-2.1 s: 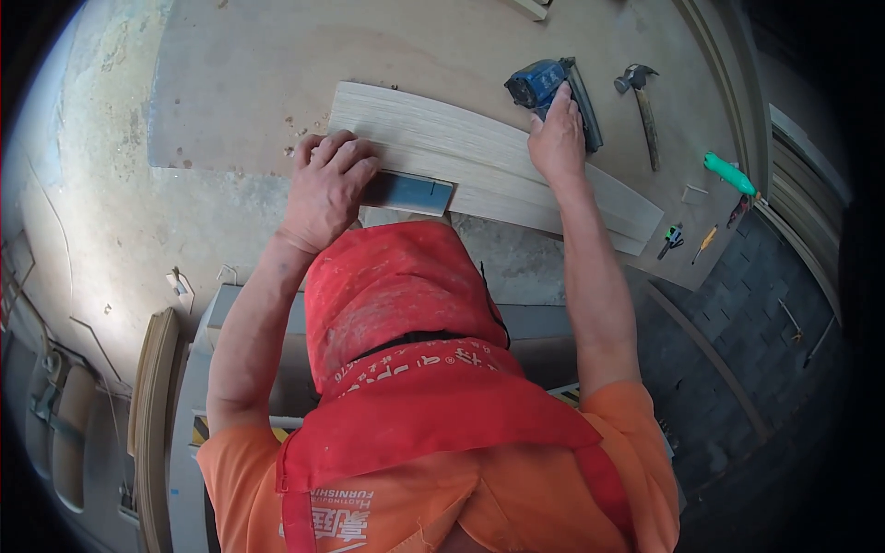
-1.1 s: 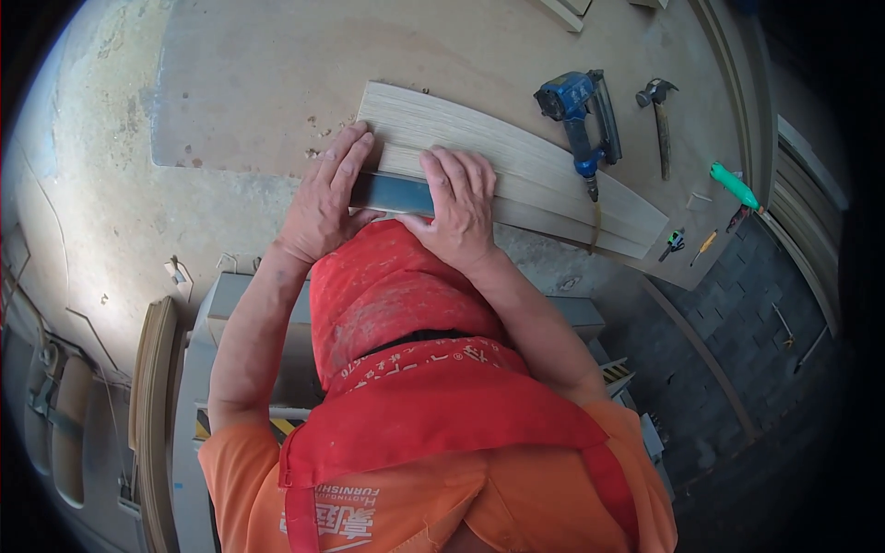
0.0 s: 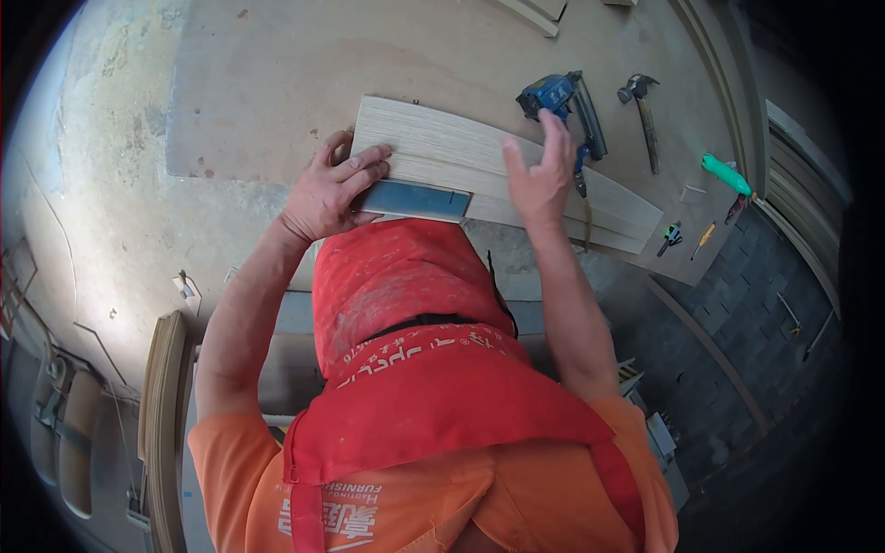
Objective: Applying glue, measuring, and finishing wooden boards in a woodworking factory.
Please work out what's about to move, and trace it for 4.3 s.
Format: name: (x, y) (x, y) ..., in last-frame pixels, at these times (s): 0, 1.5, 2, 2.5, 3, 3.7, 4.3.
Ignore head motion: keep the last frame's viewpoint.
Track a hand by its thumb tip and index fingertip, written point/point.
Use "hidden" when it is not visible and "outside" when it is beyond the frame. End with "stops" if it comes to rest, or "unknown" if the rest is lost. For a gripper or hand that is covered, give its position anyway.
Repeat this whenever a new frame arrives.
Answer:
blue pneumatic nail gun: (564, 113) (429, 189) (425, 195) (467, 233) (539, 299) (618, 301) (652, 265)
blue-faced sanding block: (412, 200) (399, 203) (399, 203) (410, 202) (482, 220) (580, 231) (574, 230)
left hand: (374, 211)/(384, 166) (375, 203)/(380, 172) (374, 203)/(378, 174) (379, 209)/(388, 173) (448, 227)/(468, 195) (559, 236)/(584, 204) (554, 231)/(575, 206)
right hand: (502, 148)/(542, 115) (438, 210)/(446, 181) (435, 216)/(445, 189) (454, 252)/(473, 226) (519, 303)/(527, 295) (602, 303)/(601, 304) (638, 256)/(635, 265)

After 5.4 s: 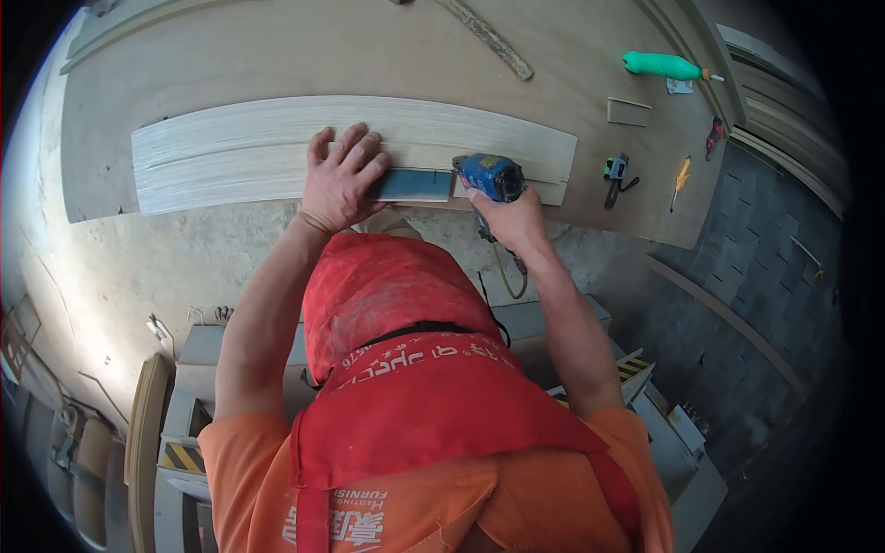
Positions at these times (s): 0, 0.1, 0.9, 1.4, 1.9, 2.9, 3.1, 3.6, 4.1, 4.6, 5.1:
blue pneumatic nail gun: (488, 182) (496, 183) (371, 179) (251, 177) (238, 178) (649, 206) (656, 187) (654, 197) stops
blue-faced sanding block: (409, 185) (416, 187) (212, 207) (193, 222) (180, 238) (486, 146) (524, 109) (542, 99) (525, 93) stops
long pale wooden board: (362, 147) (362, 147) (362, 147) (362, 147) (362, 147) (362, 147) (362, 147) (362, 147) (357, 139) (319, 171) (391, 205)
left hand: (385, 198)/(393, 156) (381, 198)/(389, 158) (201, 222)/(189, 193) (184, 228)/(177, 204) (174, 244)/(165, 216) (455, 172)/(451, 127) (499, 130)/(496, 90) (520, 104)/(514, 76) (445, 90)/(448, 94) (349, 220)/(361, 239) (376, 230)/(381, 251)
right hand: (478, 196)/(488, 193) (479, 194)/(491, 191) (368, 192)/(380, 201) (263, 200)/(287, 194) (251, 202)/(277, 196) (636, 212)/(650, 208) (639, 188)/(650, 186) (546, 184)/(556, 176) (528, 179)/(542, 174) (541, 207)/(519, 210) (557, 256)/(533, 245)

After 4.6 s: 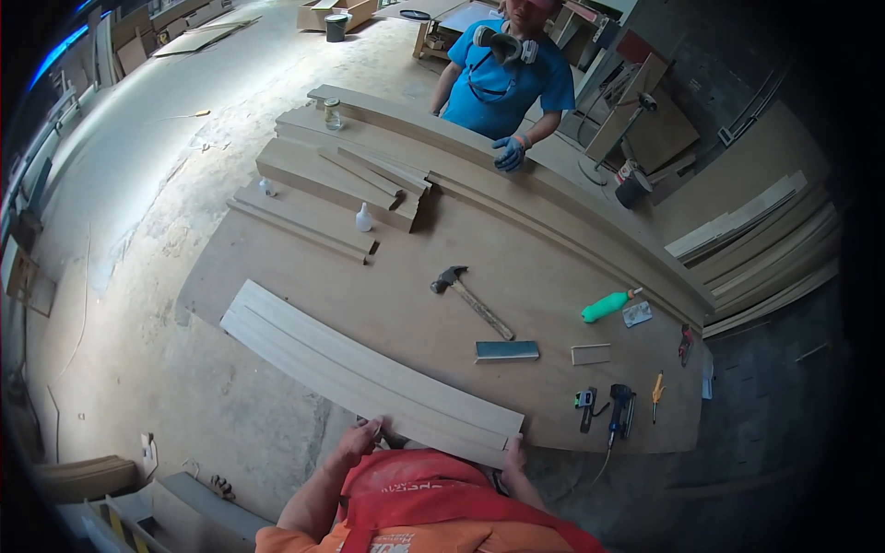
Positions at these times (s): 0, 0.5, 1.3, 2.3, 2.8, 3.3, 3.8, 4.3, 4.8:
blue pneumatic nail gun: (621, 408) (621, 408) (621, 408) (621, 408) (621, 408) (621, 408) (621, 408) (646, 420) (684, 417)
long pale wooden board: (366, 380) (409, 398) (491, 213) (592, 137) (592, 137) (592, 137) hidden hidden hidden
silver strip of nails: hidden hidden hidden hidden hidden hidden (591, 413) (609, 449) (611, 462)
left hand: (377, 418)/(382, 435) (396, 421)/(396, 438) (477, 254)/(471, 270) (444, 382)/(450, 398) (507, 429)/(501, 431) (536, 440)/(534, 441) (593, 419)/(588, 424) (612, 444)/(610, 447) (614, 455)/(614, 458)
right hand: (519, 434)/(504, 443) (533, 467)/(515, 466) (566, 391)/(546, 393) (536, 416)/(523, 422) (539, 505)/(531, 508) (553, 500)/(544, 503) (604, 463)/(599, 468) (655, 441)/(648, 448) (693, 436)/(686, 441)

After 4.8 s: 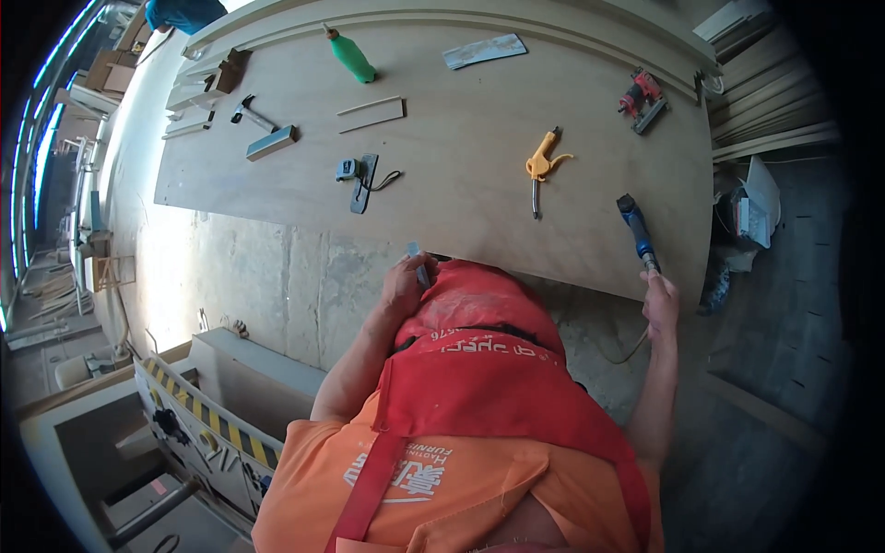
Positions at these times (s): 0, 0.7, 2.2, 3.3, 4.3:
blue pneumatic nail gun: (635, 225) (667, 216) stops
silver strip of nails: (418, 263) (344, 196) (394, 458) (432, 530) hidden
left hand: (422, 252)/(428, 257) (355, 185)/(353, 196) (392, 456)/(393, 451) (435, 534)/(437, 532) (486, 540)/(489, 537)
right hand: (652, 271)/(640, 278) (593, 319)/(591, 321) (429, 288)/(437, 286) (405, 372)/(412, 364) (432, 337)/(433, 325)

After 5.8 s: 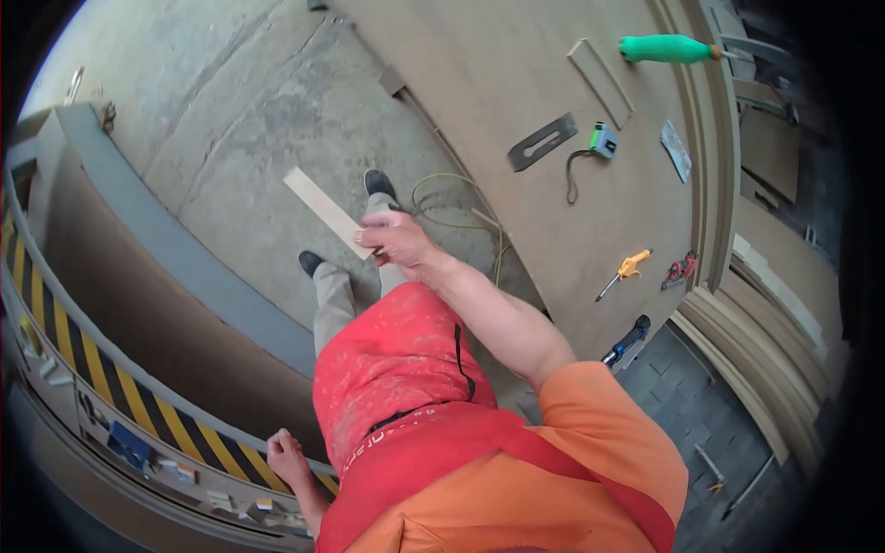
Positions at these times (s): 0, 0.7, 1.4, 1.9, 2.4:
thin flat wood strip: (332, 213) (510, 155) (484, 147) (445, 136) (445, 136)
small rectangular wood piece with pale edges: (602, 82) (602, 82) (602, 82) (549, 41) (487, 175)
left hand: (280, 431)/(288, 440) (282, 407)/(286, 413) (276, 379)/(282, 382) (267, 377)/(274, 380) (264, 373)/(270, 376)
right hand: (358, 233)/(360, 220) (497, 156)/(493, 158) (611, 84)/(624, 76) (580, 63)/(582, 55) (499, 198)/(496, 199)

